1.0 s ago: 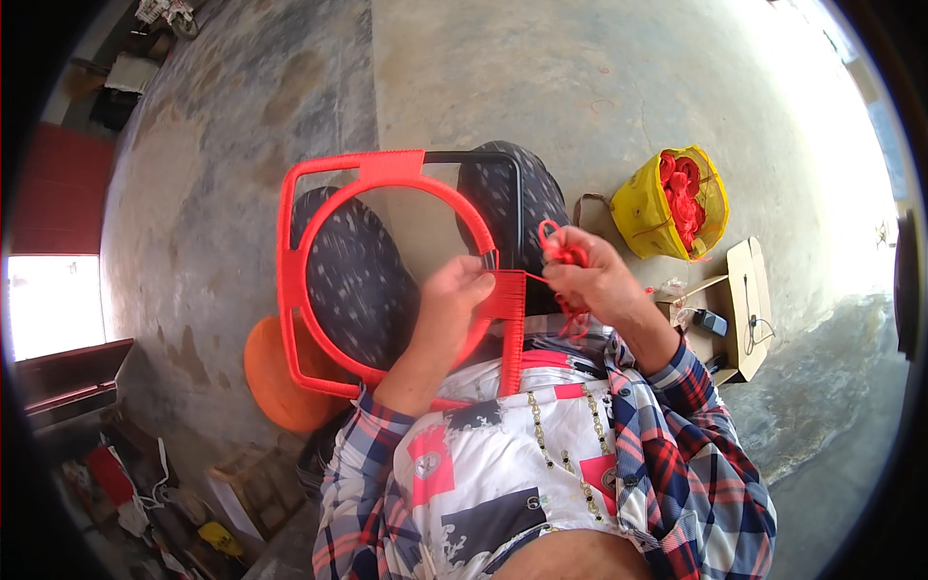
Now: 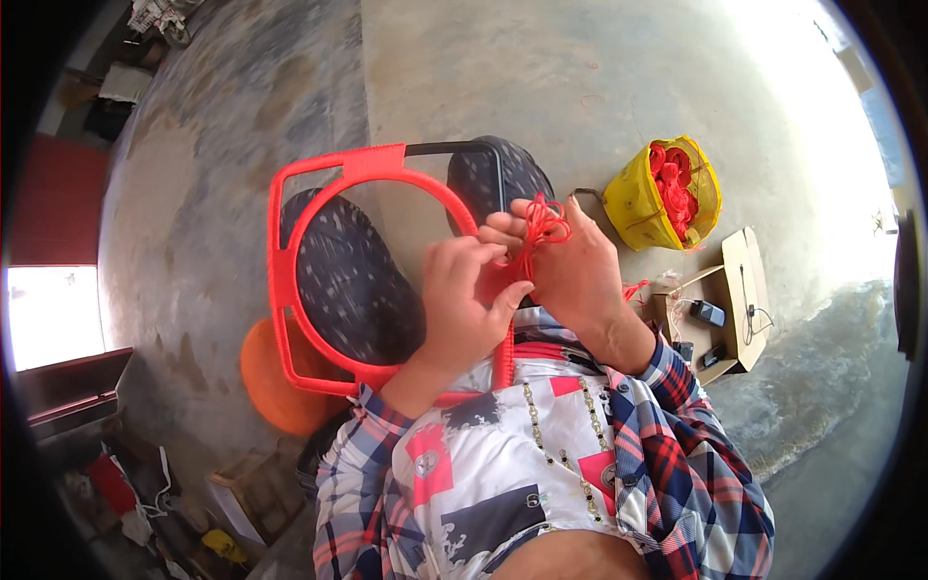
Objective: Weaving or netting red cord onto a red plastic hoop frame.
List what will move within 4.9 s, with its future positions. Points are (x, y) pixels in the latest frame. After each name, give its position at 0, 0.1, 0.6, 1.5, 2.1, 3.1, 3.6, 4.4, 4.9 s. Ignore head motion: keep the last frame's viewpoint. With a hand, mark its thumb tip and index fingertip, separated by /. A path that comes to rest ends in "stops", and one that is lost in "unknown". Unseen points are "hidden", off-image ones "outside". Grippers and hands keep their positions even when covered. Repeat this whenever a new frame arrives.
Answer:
bundle of red cord: (541, 232) (522, 238) (517, 247) (542, 236) (736, 208) (496, 233) (651, 205) (567, 249) (567, 235)
left hand: (516, 279)/(496, 254) (505, 275)/(497, 265) (505, 275)/(492, 256) (504, 279)/(501, 266) (454, 254)/(460, 242) (444, 255)/(450, 261) (446, 243)/(456, 229) (458, 266)/(472, 258) (451, 283)/(454, 281)
right hand: (574, 199)/(526, 202) (565, 210)/(507, 214) (516, 261)/(512, 249) (535, 239)/(515, 241) (756, 190)/(743, 184) (479, 257)/(463, 232) (672, 177)/(662, 188) (553, 270)/(555, 276) (567, 237)/(566, 232)

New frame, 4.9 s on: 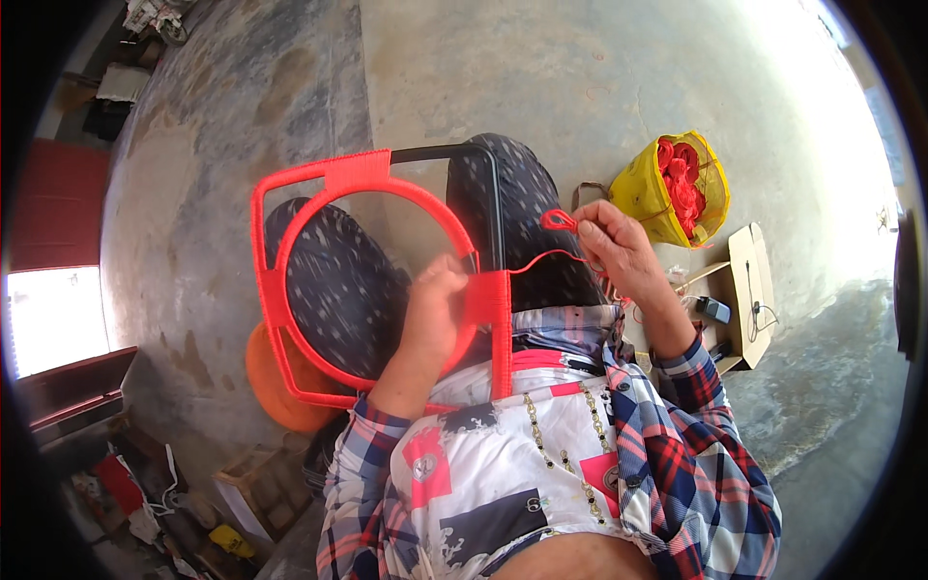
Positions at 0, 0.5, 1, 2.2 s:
bundle of red cord: (574, 232) (496, 214) (561, 246) (719, 217)
left hand: (456, 280)/(459, 279) (466, 265)/(464, 251) (473, 271)/(483, 247) (463, 249)/(476, 253)
right hand: (575, 235)/(573, 229) (519, 224)/(523, 206) (588, 235)/(591, 243) (769, 192)/(764, 181)

